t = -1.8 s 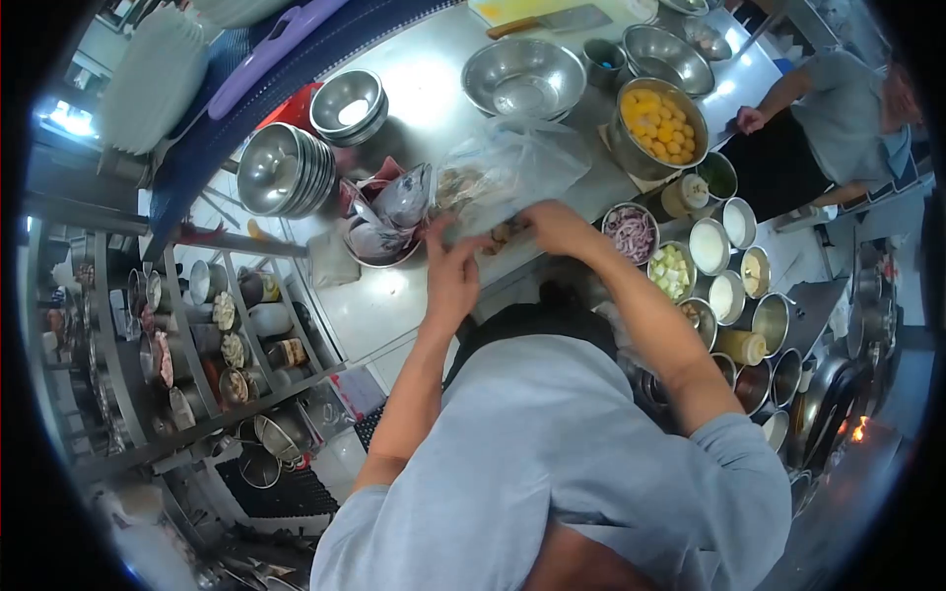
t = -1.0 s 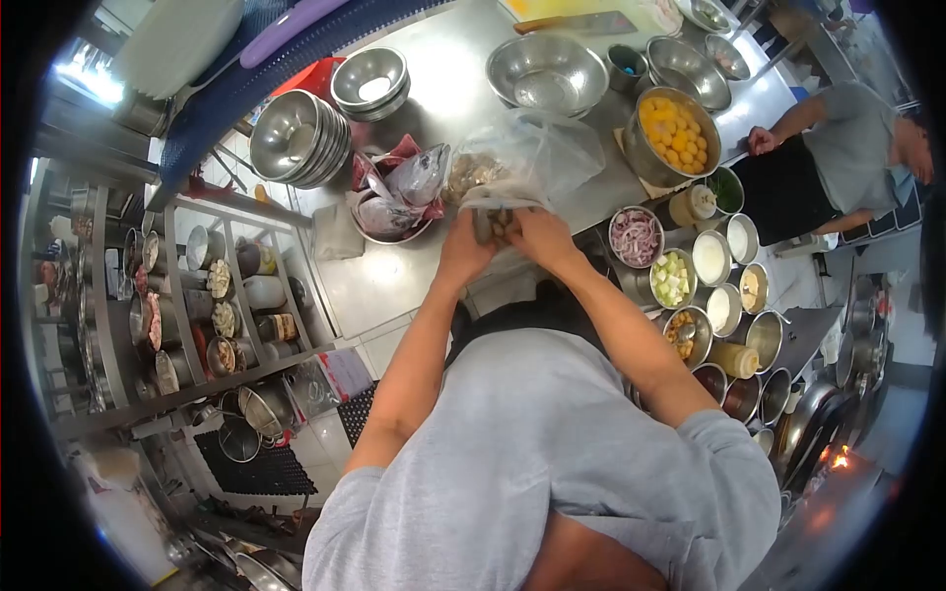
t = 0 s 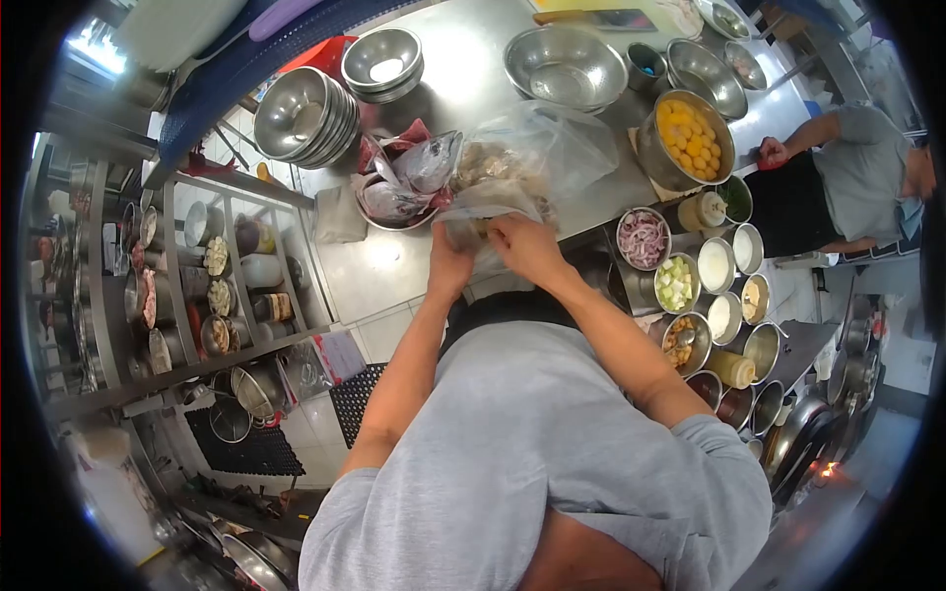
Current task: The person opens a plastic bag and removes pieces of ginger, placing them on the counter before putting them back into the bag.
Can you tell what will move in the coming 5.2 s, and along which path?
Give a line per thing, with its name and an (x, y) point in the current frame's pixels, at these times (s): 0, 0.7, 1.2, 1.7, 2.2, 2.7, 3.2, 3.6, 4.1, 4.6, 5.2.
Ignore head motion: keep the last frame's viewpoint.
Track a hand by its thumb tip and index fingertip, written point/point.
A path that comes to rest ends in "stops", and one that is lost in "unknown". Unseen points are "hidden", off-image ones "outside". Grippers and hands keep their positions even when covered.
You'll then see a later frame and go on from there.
small clear plastic bag of ginger: (480, 230) (484, 225) (499, 231) (507, 226) (506, 227) (523, 219) (515, 228) (521, 232) (528, 224) (567, 198) (499, 185)
large knobby ginger clump: hidden (494, 226) (566, 181) (619, 169) stops
small ginger piece: hidden hidden hidden hidden hidden hidden hidden (615, 173) hidden hidden (609, 197)
left hand: (473, 246)/(453, 216) (474, 246)/(459, 215) (469, 242)/(446, 210) (478, 244)/(467, 213) (480, 245)/(478, 204) (494, 240)/(493, 201) (495, 249)/(498, 211) (492, 252)/(485, 211) (495, 244)/(479, 201) (554, 252)/(550, 197) (518, 301)/(523, 247)
right hand: (499, 238)/(496, 228) (488, 240)/(488, 216) (578, 184)/(567, 166) (626, 176)/(636, 151) (631, 182)/(637, 164) (563, 207)/(554, 196) (535, 236)/(534, 219) (614, 194)/(628, 170) (576, 206)/(576, 184) (537, 244)/(553, 185) (469, 227)/(469, 160)

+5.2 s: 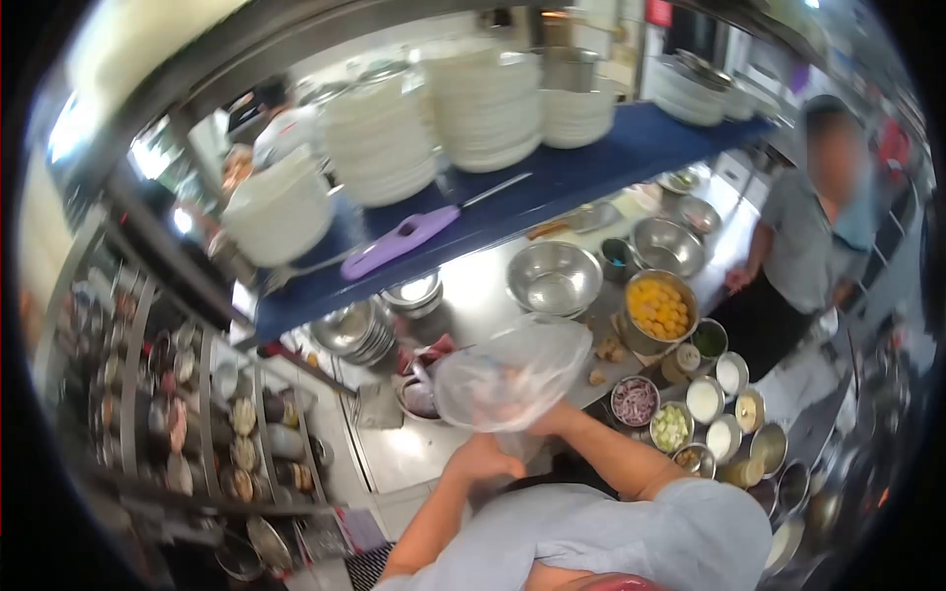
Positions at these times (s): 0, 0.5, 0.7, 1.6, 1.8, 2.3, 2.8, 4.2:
small clear plastic bag of ginger: (510, 384) (553, 396) (535, 426) (529, 423) (527, 435) (521, 436) (520, 421) (533, 460)
left hand: (531, 458)/(531, 424) (509, 442)/(512, 434) (517, 448)/(517, 434) (515, 416)/(501, 431) (516, 420)/(499, 433) (518, 433)/(512, 436) (528, 435)/(523, 423) (525, 449)/(533, 439)
right hand: (492, 414)/(489, 369) (590, 358)/(589, 330) (610, 380)/(611, 330) (509, 453)/(517, 457) (512, 448)/(516, 460) (531, 439)/(534, 438) (535, 421)/(533, 415) (543, 445)/(540, 440)

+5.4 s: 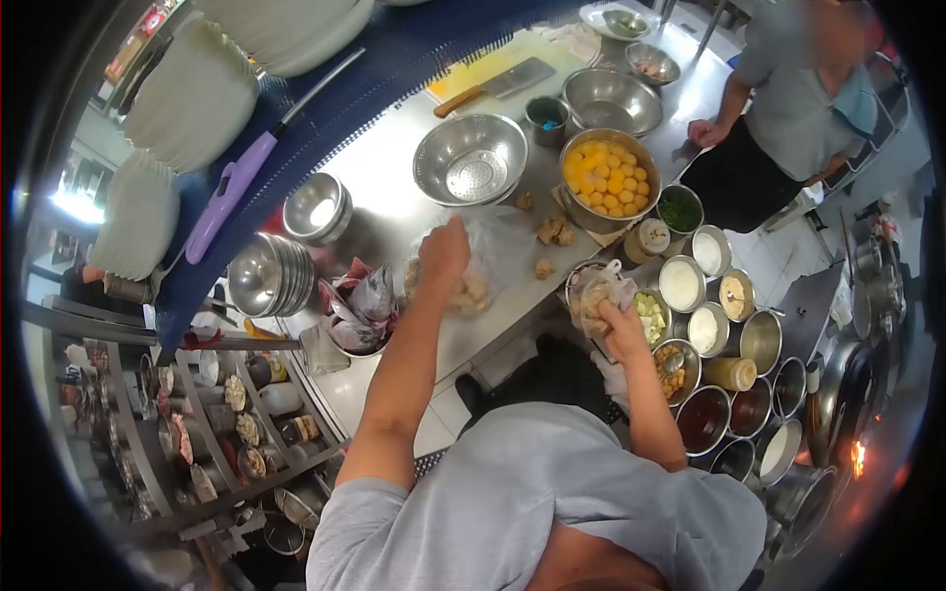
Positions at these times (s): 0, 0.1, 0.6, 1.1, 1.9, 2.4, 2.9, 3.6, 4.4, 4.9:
small clear plastic bag of ginger: (600, 303) (601, 293) (443, 271) (470, 341) hidden hidden hidden hidden hidden hidden
large clear plastic bag of food pieces: (477, 264) (480, 262) (454, 298) (458, 335) (428, 353) (432, 481) (364, 439) (371, 451) (378, 452) (386, 504)
left hand: (465, 237)/(457, 224) (459, 248)/(452, 240) (419, 317)/(417, 313) (433, 378)/(420, 335) (437, 402)/(383, 371) (483, 452)/(461, 424) (361, 437)/(352, 425) (382, 491)/(371, 479) (360, 505)/(345, 496) (374, 512)/(364, 500)
right hand: (596, 305)/(594, 283) (602, 294)/(596, 273) (460, 276)/(429, 247) (472, 363)/(466, 319) (442, 334)/(433, 319) (407, 517)/(379, 511) (429, 474)/(356, 411) (416, 433)/(401, 424) (422, 419)/(405, 440) (426, 521)/(375, 487)

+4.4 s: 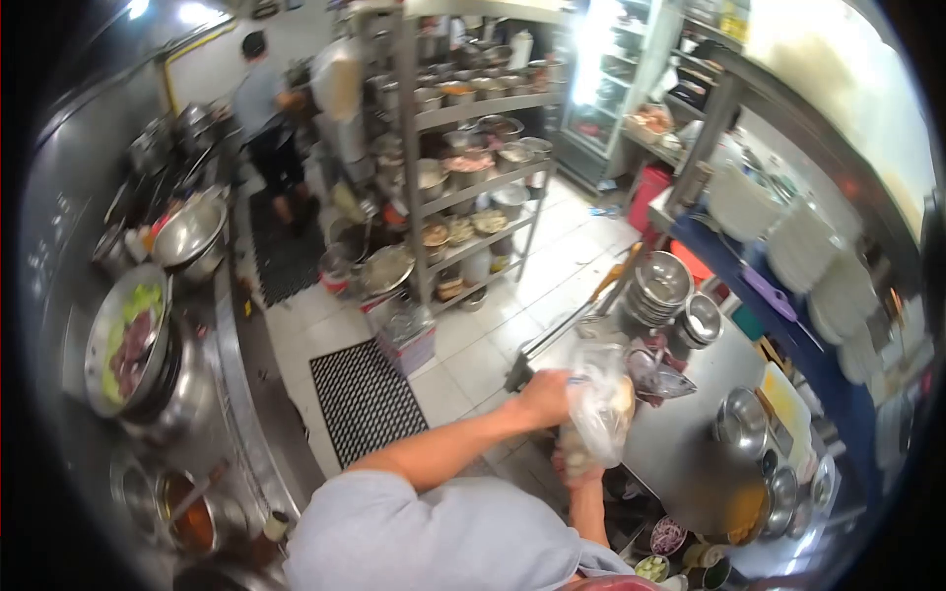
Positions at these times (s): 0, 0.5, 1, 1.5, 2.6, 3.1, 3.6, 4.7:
large clear plastic bag of food pieces: (599, 406) (515, 405) (490, 453) (457, 444) (533, 297) (521, 321) (582, 341) (593, 431)
left hand: (578, 396)/(585, 383) (519, 396)/(527, 386) (521, 426)/(523, 429) (496, 400)/(490, 402) (500, 280)/(500, 274) (494, 313)/(495, 308) (527, 358)/(524, 352) (585, 371)/(589, 357)
right hand: (613, 436)/(585, 423) (551, 452)/(576, 406) (548, 381)/(542, 378) (492, 416)/(489, 383) (496, 312)/(484, 320) (493, 327)/(501, 338) (539, 342)/(541, 342) (604, 375)/(614, 369)

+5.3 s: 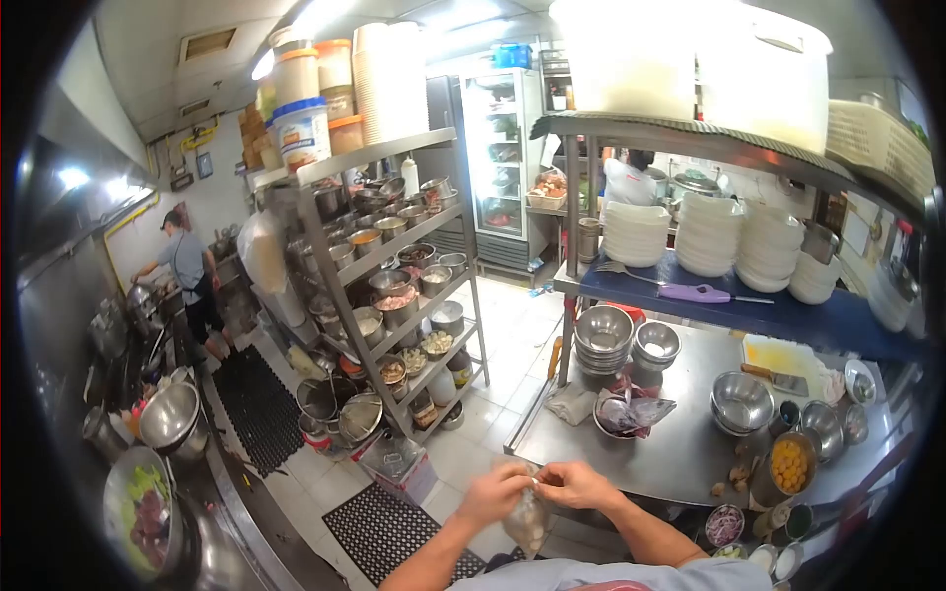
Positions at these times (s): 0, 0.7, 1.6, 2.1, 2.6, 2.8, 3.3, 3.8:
large clear plastic bag of food pieces: (526, 516) (523, 512) (891, 187) hidden hidden hidden hidden hidden
large knobby ginger clump: (739, 477) (739, 477) (739, 477) (739, 477) (739, 477) (739, 477) (739, 477) (721, 469)
left hand: (521, 487)/(531, 481) (530, 486)/(526, 463) (640, 462)/(647, 422) (566, 497)/(565, 489) unknown
right hand: (534, 489)/(536, 484) (508, 500)/(509, 491) (885, 229)/(907, 207) unknown

